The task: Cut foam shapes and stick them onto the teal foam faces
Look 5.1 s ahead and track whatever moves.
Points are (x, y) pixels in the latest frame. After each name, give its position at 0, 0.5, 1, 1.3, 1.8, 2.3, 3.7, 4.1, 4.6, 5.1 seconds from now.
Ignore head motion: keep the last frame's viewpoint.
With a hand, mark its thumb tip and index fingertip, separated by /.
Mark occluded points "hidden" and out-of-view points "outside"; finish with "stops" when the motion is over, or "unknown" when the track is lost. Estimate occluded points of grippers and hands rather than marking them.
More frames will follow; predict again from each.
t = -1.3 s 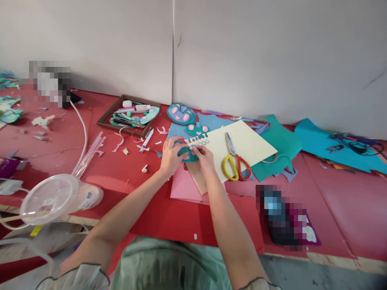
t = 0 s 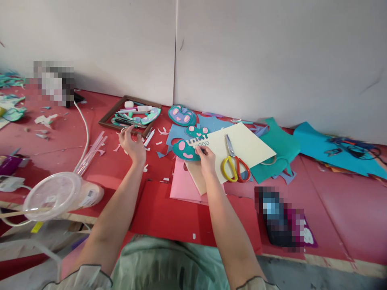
teal foam face with pink cheeks and smile: (186, 151) (189, 151) (188, 155) (187, 156) (187, 156) (187, 157) (187, 157) (190, 157) (194, 157) (194, 157)
left hand: (138, 132)/(135, 126) (182, 152)/(179, 138) (182, 152)/(184, 149) (183, 153)/(184, 154) stops
right hand: (197, 146)/(197, 150) (200, 146)/(200, 149) (191, 149)/(192, 152) (190, 149)/(189, 153) (187, 152)/(187, 153) (187, 152)/(188, 153) (186, 153)/(187, 155) (193, 147)/(193, 152) unknown

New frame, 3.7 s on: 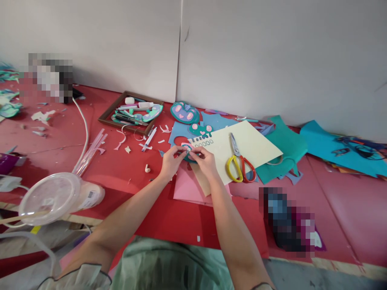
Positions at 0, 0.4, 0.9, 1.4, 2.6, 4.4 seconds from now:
right hand: (190, 153)/(190, 154) (198, 146)/(197, 151) unknown

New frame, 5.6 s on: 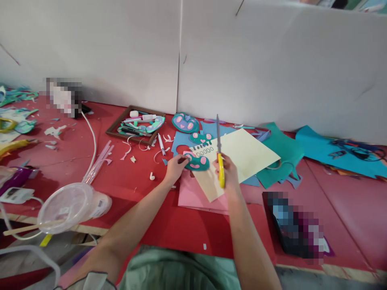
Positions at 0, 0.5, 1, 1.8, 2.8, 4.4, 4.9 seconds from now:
scissors with yellow and red handles: (220, 155) hidden hidden (199, 166) (199, 165) hidden (200, 165)
small cream foam cutout: (189, 157) (188, 149) (194, 132) (193, 132) (193, 136) stops
left hand: (189, 159)/(188, 160) (188, 150)/(187, 151) (193, 134)/(191, 136) (191, 133)/(190, 136) (192, 136)/(190, 139) stops

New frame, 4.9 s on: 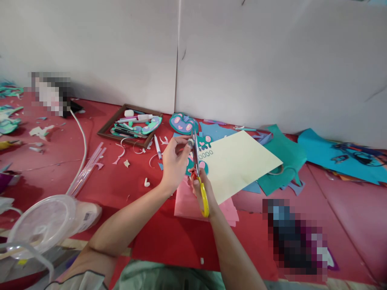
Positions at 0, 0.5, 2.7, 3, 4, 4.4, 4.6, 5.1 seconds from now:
scissors with yellow and red handles: (198, 172) (198, 172) (198, 170) (203, 162) (225, 129) (224, 129) (223, 130) (228, 129)
small cream foam cutout: (190, 143) (191, 141) (191, 142) (193, 143) (195, 138) (197, 143) (198, 147) (202, 142)
left hand: (189, 145)/(188, 146) (189, 144)/(188, 146) (189, 145)/(188, 145) (189, 146)/(188, 146) (192, 141)/(189, 141) (194, 145)/(193, 146) (196, 148)/(195, 149) (204, 147)/(199, 146)

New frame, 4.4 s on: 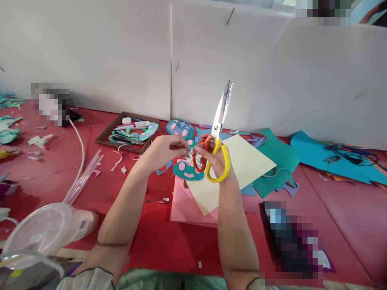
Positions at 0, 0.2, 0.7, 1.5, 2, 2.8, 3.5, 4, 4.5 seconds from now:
scissors with yellow and red handles: (215, 135) (214, 136) (219, 135) (218, 136) (217, 136) (218, 136) (202, 167) (196, 171) hidden
small cream foam cutout: (190, 149) (191, 153) (195, 148) (195, 144) (194, 144) (195, 145) (185, 135) (192, 140) (194, 138)
left hand: (187, 151)/(187, 152) (190, 154)/(189, 155) (197, 153)/(194, 152) (195, 145)/(192, 146) (197, 147)/(192, 148) (194, 147)/(192, 148) (183, 138)/(182, 138) (190, 143)/(187, 143) (189, 142)/(188, 142)
right hand: (195, 147)/(202, 139) (193, 150)/(200, 141) (198, 147)/(204, 139) (197, 144)/(205, 137) (197, 144)/(205, 137) (197, 144)/(205, 137) (196, 167)/(193, 163) (192, 173)/(185, 169) unknown

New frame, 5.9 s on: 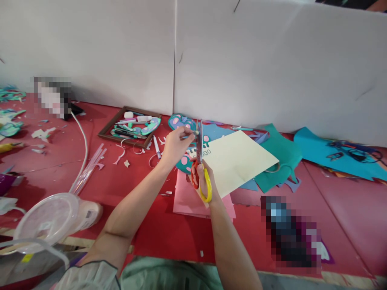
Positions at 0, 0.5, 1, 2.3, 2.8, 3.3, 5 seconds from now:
scissors with yellow and red handles: (200, 161) (199, 162) (197, 163) (195, 164) (196, 162) (199, 161) (216, 155)
small cream foam cutout: (197, 133) (193, 133) (188, 135) (185, 137) (187, 133) (197, 131) (186, 124)
left hand: (193, 137)/(193, 137) (190, 136)/(188, 137) (187, 138)/(184, 138) (183, 140)/(183, 140) (188, 135)/(184, 136) (195, 134)/(193, 136) (183, 126)/(181, 127)
right hand: (197, 163)/(189, 163) (195, 165)/(188, 164) (191, 166)/(189, 168) (190, 167)/(188, 167) (192, 166)/(188, 167) (197, 165)/(188, 162) (206, 154)/(205, 157)

